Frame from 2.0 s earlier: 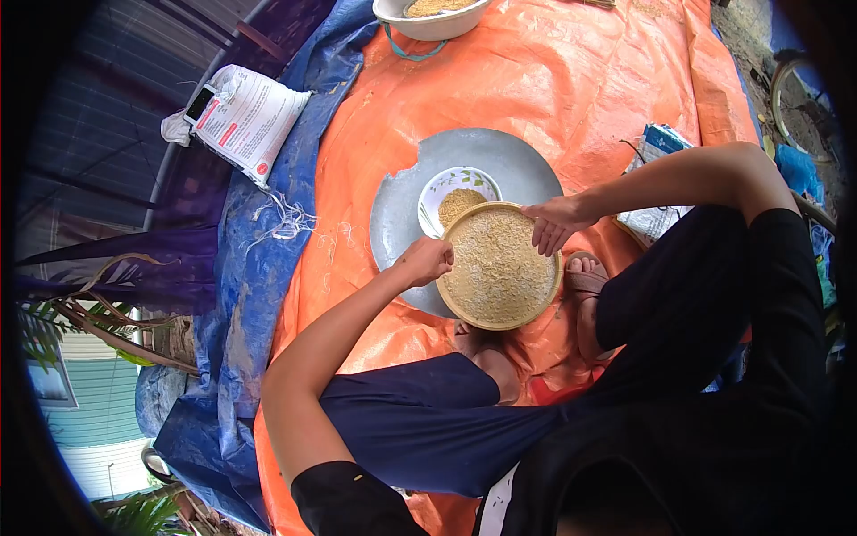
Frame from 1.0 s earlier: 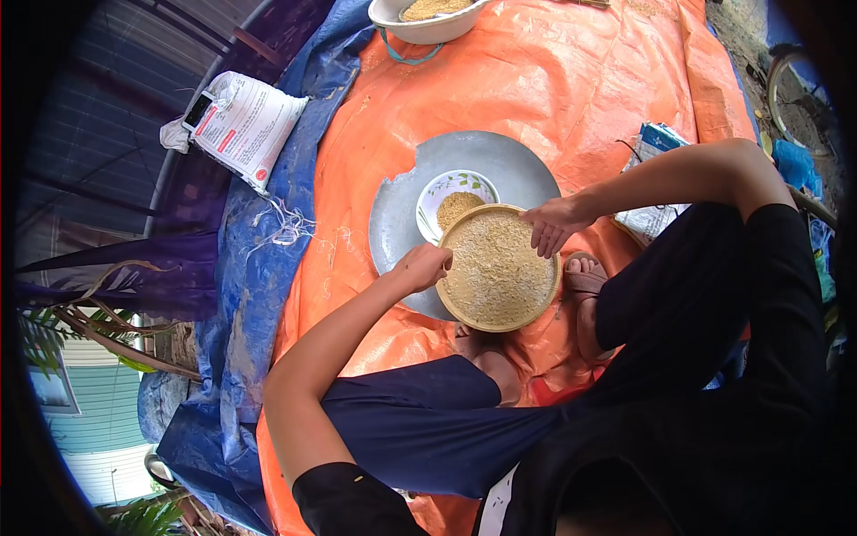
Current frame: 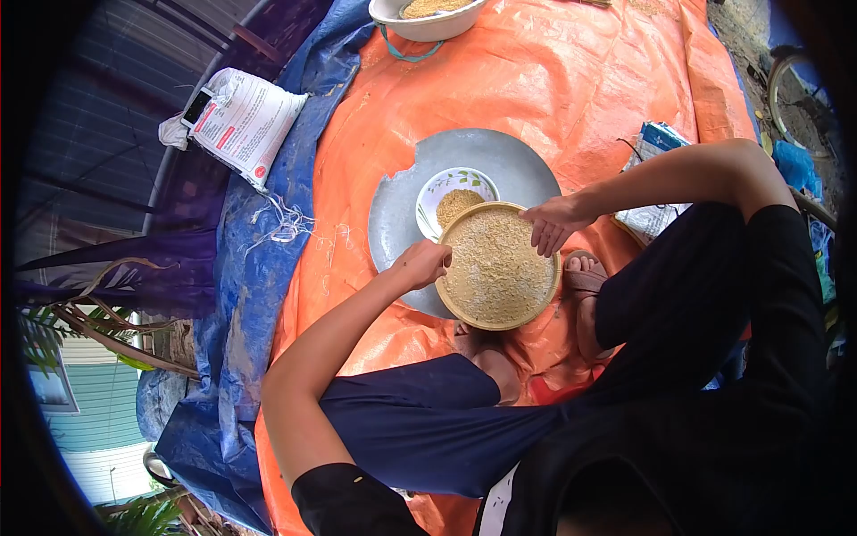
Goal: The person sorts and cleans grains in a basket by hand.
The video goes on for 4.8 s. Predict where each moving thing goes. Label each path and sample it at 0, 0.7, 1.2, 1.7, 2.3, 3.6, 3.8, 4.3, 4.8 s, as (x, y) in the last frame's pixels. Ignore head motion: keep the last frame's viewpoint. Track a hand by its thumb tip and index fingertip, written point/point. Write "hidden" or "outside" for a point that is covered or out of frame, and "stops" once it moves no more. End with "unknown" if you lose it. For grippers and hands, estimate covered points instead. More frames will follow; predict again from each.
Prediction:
left hand: (444, 274)/(443, 262) (444, 272)/(442, 263) (443, 270)/(442, 262) (442, 271)/(442, 263) (443, 272)/(442, 263) (498, 222)/(492, 225) (458, 245)/(453, 243) (447, 268)/(442, 264) (455, 267)/(446, 264)
right hand: (519, 215)/(537, 246) (521, 226)/(539, 245) (523, 233)/(538, 245) (523, 233)/(539, 245) (524, 235)/(540, 245) (505, 222)/(503, 262) (512, 228)/(520, 263) (500, 239)/(518, 267) (465, 170)/(477, 185)

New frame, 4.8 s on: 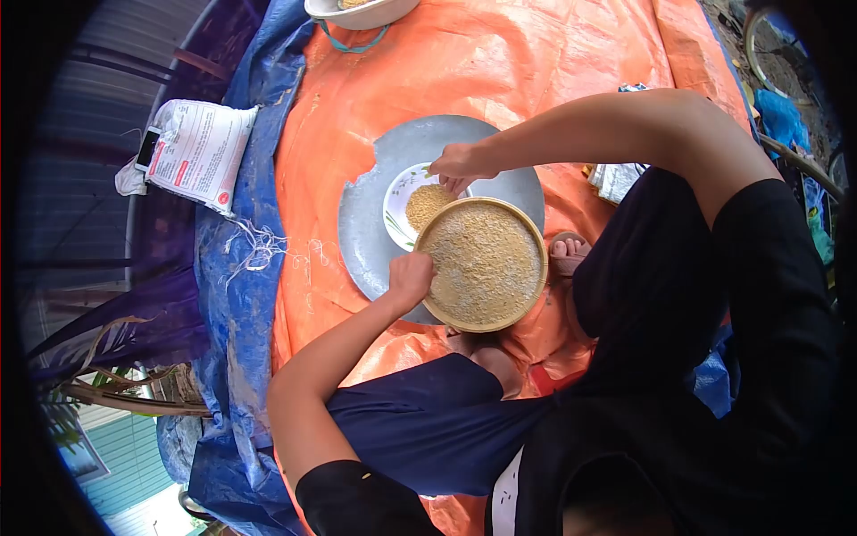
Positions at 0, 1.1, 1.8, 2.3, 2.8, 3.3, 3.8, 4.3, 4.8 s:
left hand: (434, 272)/(424, 271) (433, 276)/(434, 274) (409, 221)/(404, 222) (446, 257)/(448, 239) (467, 304)/(479, 281) (456, 307)/(457, 302) (450, 295)/(454, 288) (448, 284)/(457, 259) (459, 292)/(473, 267)
right hand: (427, 172)/(443, 185) (407, 200)/(421, 205) (436, 190)/(450, 195) (450, 193)/(459, 194) (461, 190)/(470, 191) (469, 198)/(482, 194) (514, 208)/(517, 194) (513, 211)/(514, 196) (514, 218)/(517, 207)

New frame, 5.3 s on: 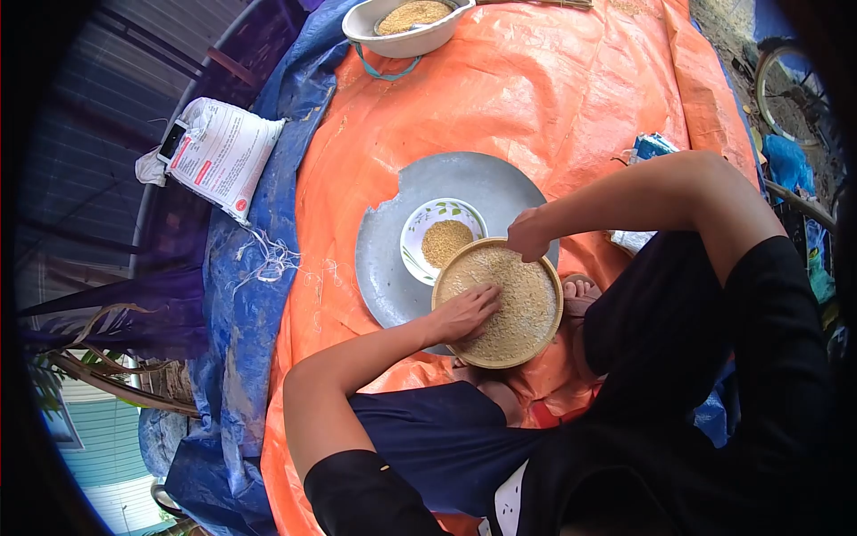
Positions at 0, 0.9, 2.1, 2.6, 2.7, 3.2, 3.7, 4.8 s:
left hand: (485, 329)/(498, 299) (479, 326)/(483, 319) (465, 316)/(466, 312) (483, 297)/(488, 295) (485, 307)/(490, 302) (454, 303)/(460, 288) (462, 333)/(473, 319) (483, 294)/(487, 285)
right hand: (527, 257)/(533, 248) (526, 265)/(529, 252) (505, 290)/(506, 279) (537, 292)/(511, 293) (520, 302)/(490, 310) (503, 306)/(472, 316) (509, 307)/(481, 320) (527, 300)/(500, 305)

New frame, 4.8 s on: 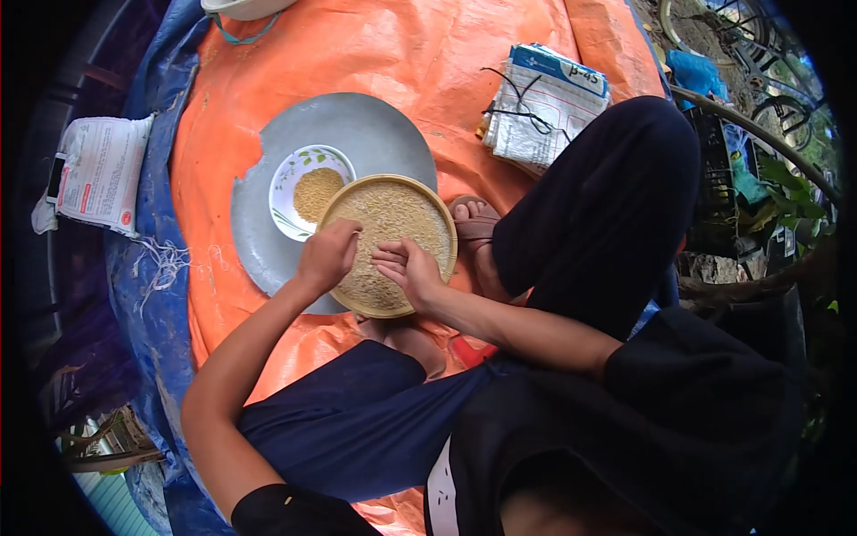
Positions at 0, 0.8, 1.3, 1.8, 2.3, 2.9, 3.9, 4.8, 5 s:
left hand: (355, 237)/(357, 227) (351, 260)/(350, 259) (353, 262)/(356, 256) (371, 248)/(379, 239) (348, 250)/(350, 244) (344, 252)/(343, 247) stops
right hand: (406, 234)/(380, 245) (407, 236)/(379, 251) (408, 234)/(386, 245) (406, 235)/(380, 246) (382, 260)/(369, 254) (378, 266)/(364, 258) (345, 305)/(339, 314) (328, 352)/(322, 367) (359, 279)/(351, 303)

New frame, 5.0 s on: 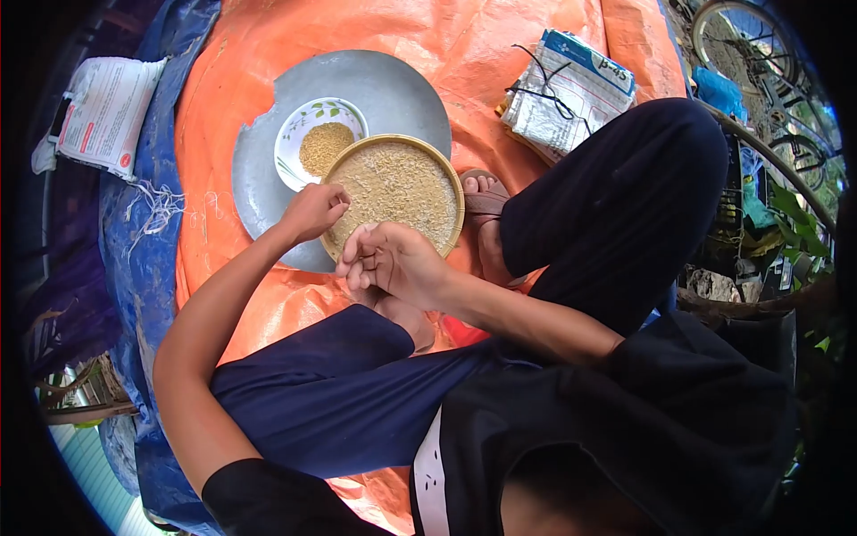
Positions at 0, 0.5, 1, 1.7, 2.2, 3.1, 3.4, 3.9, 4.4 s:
left hand: (344, 208)/(342, 203) (346, 212)/(346, 209) (346, 219)/(348, 216) (368, 248)/(377, 234) (365, 259)/(364, 254) (351, 229)/(354, 226) (351, 228)/(355, 224) (382, 216)/(378, 211) (364, 231)/(369, 200)
right hand: (365, 232)/(352, 256) (363, 220)/(342, 240) (342, 256)/(328, 251) (374, 221)/(354, 220) (382, 222)/(374, 214) (383, 219)/(377, 213) (386, 218)/(381, 213) (400, 210)/(381, 218) (398, 208)/(382, 211)

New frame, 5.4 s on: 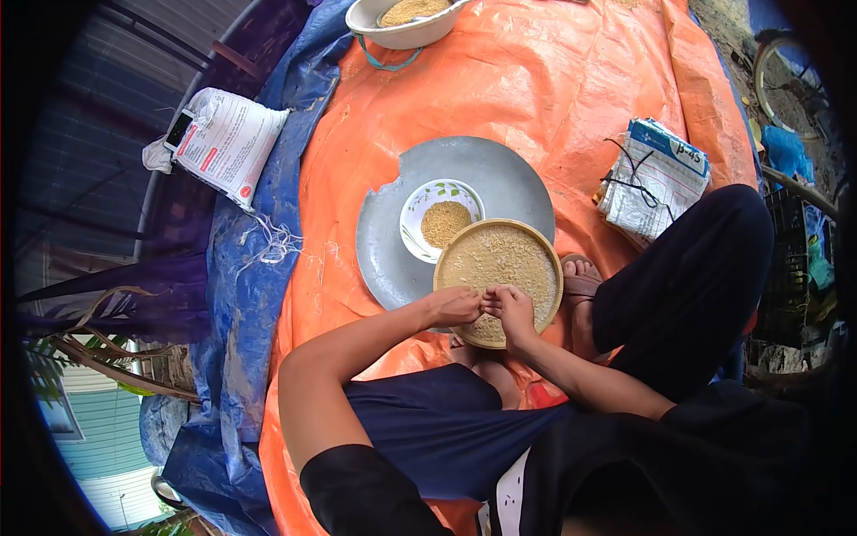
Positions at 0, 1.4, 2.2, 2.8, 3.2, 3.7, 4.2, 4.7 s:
left hand: (467, 314)/(463, 311) (469, 298)/(469, 294) (467, 297)/(473, 292) (467, 293)/(469, 288) (467, 293)/(468, 288) (468, 269)/(467, 265) (501, 296)/(505, 290) (481, 280)/(482, 269)

